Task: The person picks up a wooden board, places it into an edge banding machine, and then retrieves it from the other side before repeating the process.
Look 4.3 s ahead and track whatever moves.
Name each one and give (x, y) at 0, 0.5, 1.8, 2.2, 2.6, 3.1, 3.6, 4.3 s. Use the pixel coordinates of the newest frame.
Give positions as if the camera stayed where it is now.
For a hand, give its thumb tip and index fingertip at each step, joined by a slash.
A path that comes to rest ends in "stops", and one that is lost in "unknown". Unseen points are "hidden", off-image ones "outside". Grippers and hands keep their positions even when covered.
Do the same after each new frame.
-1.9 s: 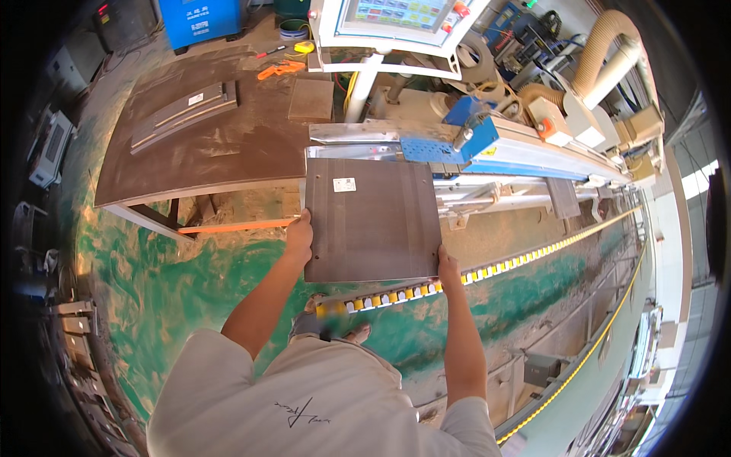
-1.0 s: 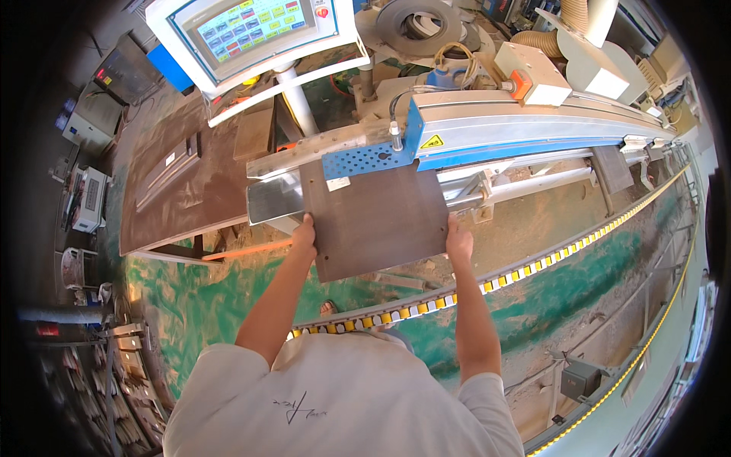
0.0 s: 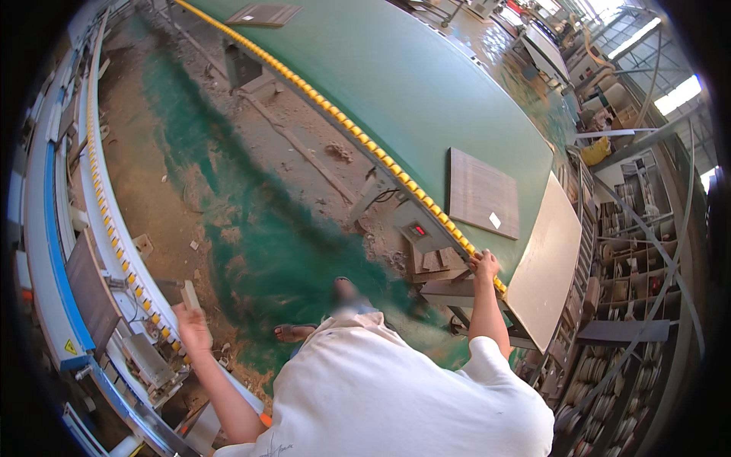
brown wooden board with white label: (483, 192) (502, 235) (192, 406) (166, 406) (140, 388) (116, 350) (103, 306) (73, 249)
brown wooden board with white label: (263, 15) (263, 15) (263, 15) (263, 15) (263, 15) (263, 15) (263, 15) (512, 230)
left hand: (179, 311)/(180, 301) (328, 334)/(324, 340) (233, 450)/(239, 438) (210, 444)/(213, 433) (192, 431)/(198, 423) (151, 394)/(158, 387) (133, 352)/(138, 346) (330, 328)/(326, 330)
right hand: (487, 249)/(482, 250) (521, 259)/(512, 260) (191, 364)/(193, 363) (161, 362)/(146, 334) (143, 342)/(130, 315) (117, 293)/(113, 274) (433, 231)/(427, 229) (529, 262)/(523, 263)

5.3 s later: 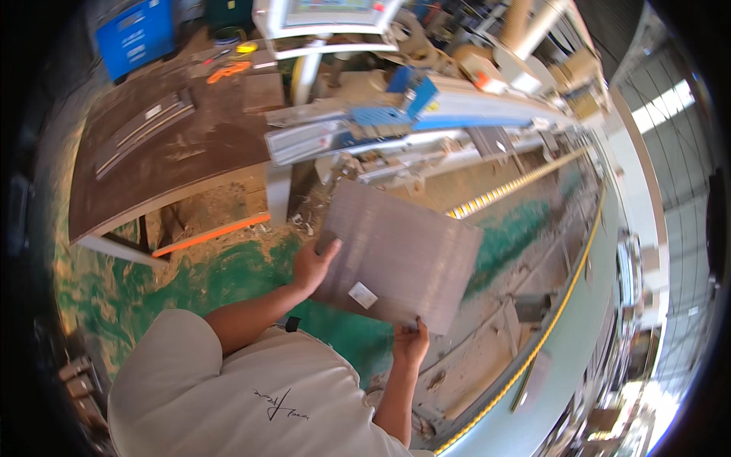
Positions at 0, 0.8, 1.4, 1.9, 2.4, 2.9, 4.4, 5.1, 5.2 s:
brown wooden board with white label: (394, 256) (335, 156) (391, 147) (397, 120) (488, 139) stops
brown wooden board with white label: (531, 380) (531, 380) (531, 380) (531, 380) outside outside (336, 150) (391, 143) (395, 143)
left hand: (336, 243)/(327, 249) (272, 169)/(274, 179) (330, 151)/(327, 162) (363, 146)/(367, 151) (352, 359)/(361, 350) (359, 360)/(354, 358) (274, 170)/(278, 181) (314, 158)/(313, 170) (326, 153)/(323, 165)
right hand: (421, 322)/(419, 314) (377, 190)/(398, 184) (430, 173)/(442, 173) (443, 400)/(441, 398) outside outside (383, 190)/(403, 186) (418, 178)/(432, 171) (432, 177)/(444, 175)

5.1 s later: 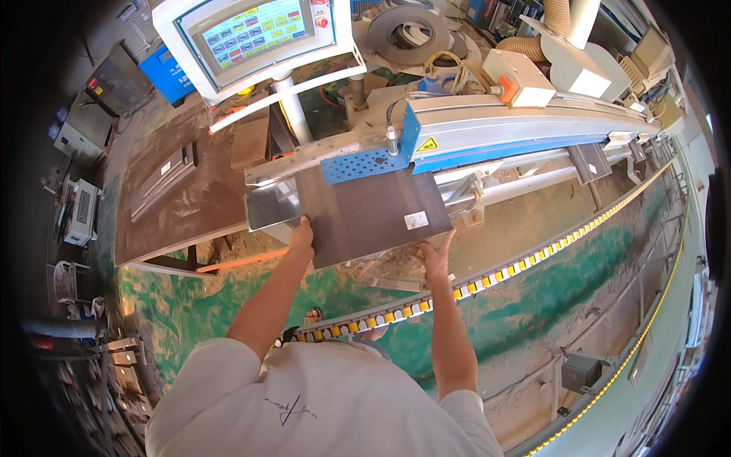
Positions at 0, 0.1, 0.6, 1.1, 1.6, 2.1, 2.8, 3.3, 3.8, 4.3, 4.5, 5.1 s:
brown wooden board with white label: (372, 210) (385, 206) (431, 189) (511, 239) (511, 239) (511, 239) (511, 239) (511, 239) (511, 239) hidden hidden hidden
brown wooden board with drilled holes: (638, 356) (638, 356) (638, 356) outside outside (389, 414) (318, 217) (346, 208) (404, 201) (438, 172) (539, 187) (539, 187)
brown wooden board with white label: hidden hidden (613, 380) (613, 380) (613, 380) (613, 380) (613, 380) (613, 380) (613, 380) (613, 380) (613, 380) outside
left hand: (306, 214)/(313, 223) (322, 207)/(326, 217) (367, 193)/(373, 200) (337, 389)/(334, 382) (342, 404)/(344, 397) (337, 397)/(340, 382) (264, 231)/(272, 234) (293, 216)/(298, 222) (350, 197)/(350, 206) (385, 174)/(395, 185) (395, 321)/(396, 329) (300, 382)/(294, 377)
right hand: (426, 245)/(455, 232) (445, 245)/(470, 237) outside outside outside (356, 452)/(365, 452) (356, 253)/(379, 245) (383, 241)/(416, 232) (447, 234)/(465, 228) outside outside outside

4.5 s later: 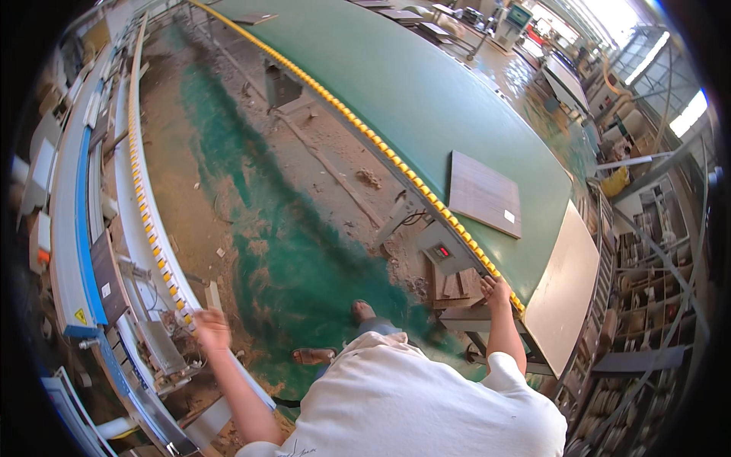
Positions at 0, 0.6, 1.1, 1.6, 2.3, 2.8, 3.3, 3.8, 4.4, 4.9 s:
brown wooden board with white label: (484, 194) (504, 237) (497, 230) (286, 294) (184, 384) (165, 377) (149, 334) (131, 301) (94, 185) (94, 185)
left hand: (198, 312)/(204, 309) (339, 365)/(341, 370) (387, 300)/(385, 304) (263, 374)/(274, 369) (219, 444)/(220, 435) (198, 428)/(202, 422) (164, 389)/(171, 387) (139, 358)/(144, 352) (296, 343)/(291, 344) (363, 244)/(354, 241)
right hand: (498, 277)/(494, 276) (543, 259)/(541, 267) (541, 236)/(534, 247) (352, 264)/(351, 254) (171, 340)/(170, 330) (163, 339)/(152, 313) (138, 290)/(135, 273) (298, 226)/(295, 222) (444, 260)/(448, 251) (490, 230)/(494, 225)

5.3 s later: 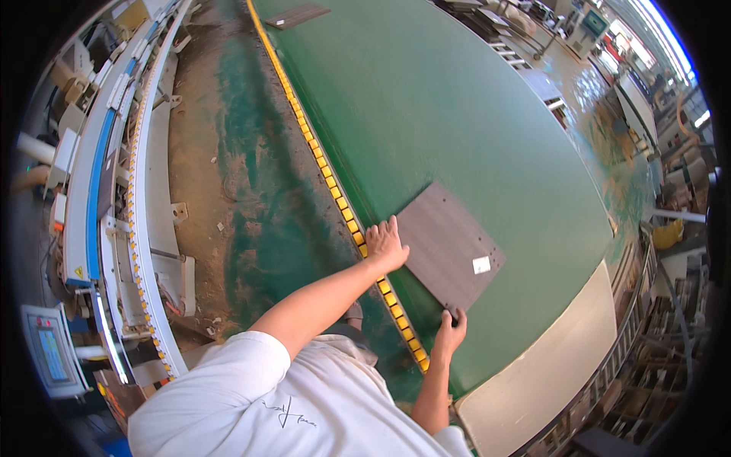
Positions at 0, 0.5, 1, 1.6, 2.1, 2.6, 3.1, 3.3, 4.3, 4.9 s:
brown wooden board with drilled holes: (448, 247) (402, 222) (168, 295) (140, 336) (122, 324) (114, 286) (122, 242) (100, 179) stops
brown wooden board with drilled holes: (297, 16) (297, 16) (297, 16) (297, 16) (297, 16) (297, 16) (297, 16) (297, 16) (476, 291) (502, 320)
left hand: (403, 244)/(389, 215) (369, 229)/(371, 234) (160, 345)/(170, 337) (141, 370)/(147, 364) (136, 352)/(142, 350) (125, 319)/(130, 318) (118, 277)/(124, 275) (123, 266)/(128, 262) (281, 304)/(282, 305) (283, 307)/(284, 310)
right hand: (448, 313)/(460, 309) (477, 295)/(472, 286) (169, 305)/(171, 296) (130, 304)/(143, 294) (122, 288)/(136, 284) (116, 254)/(129, 251) (192, 207)/(199, 209) (372, 281)/(371, 284) (490, 335)/(486, 346) (516, 349)/(509, 350)

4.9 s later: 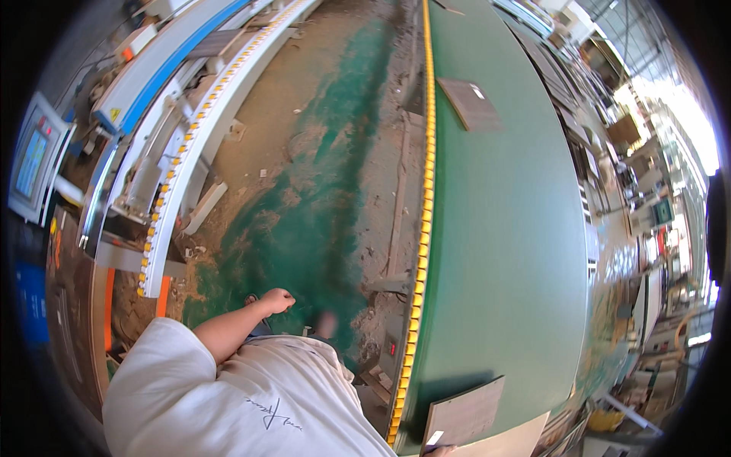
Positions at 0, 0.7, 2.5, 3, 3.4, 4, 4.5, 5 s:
brown wooden board with drilled holes: (464, 415) (154, 209) (203, 42) stops
brown wooden board with torn label: (469, 104) (469, 104) (469, 104) (465, 384) (457, 415) (430, 282) (173, 222) (128, 218)
left hand: (297, 300)/(294, 302) (123, 234)/(132, 235) (129, 161)/(134, 156) (267, 294)/(268, 286) (240, 304)/(238, 305) (347, 278)/(348, 277) (130, 258)/(140, 258) (108, 259)/(117, 259)
right hand: (457, 441)/(447, 439) (173, 181)/(192, 188) (389, 254)/(384, 257) (443, 425)/(439, 428) (451, 451)/outside (487, 328)/(474, 330) (191, 201)/(202, 206) (149, 175)/(152, 182)

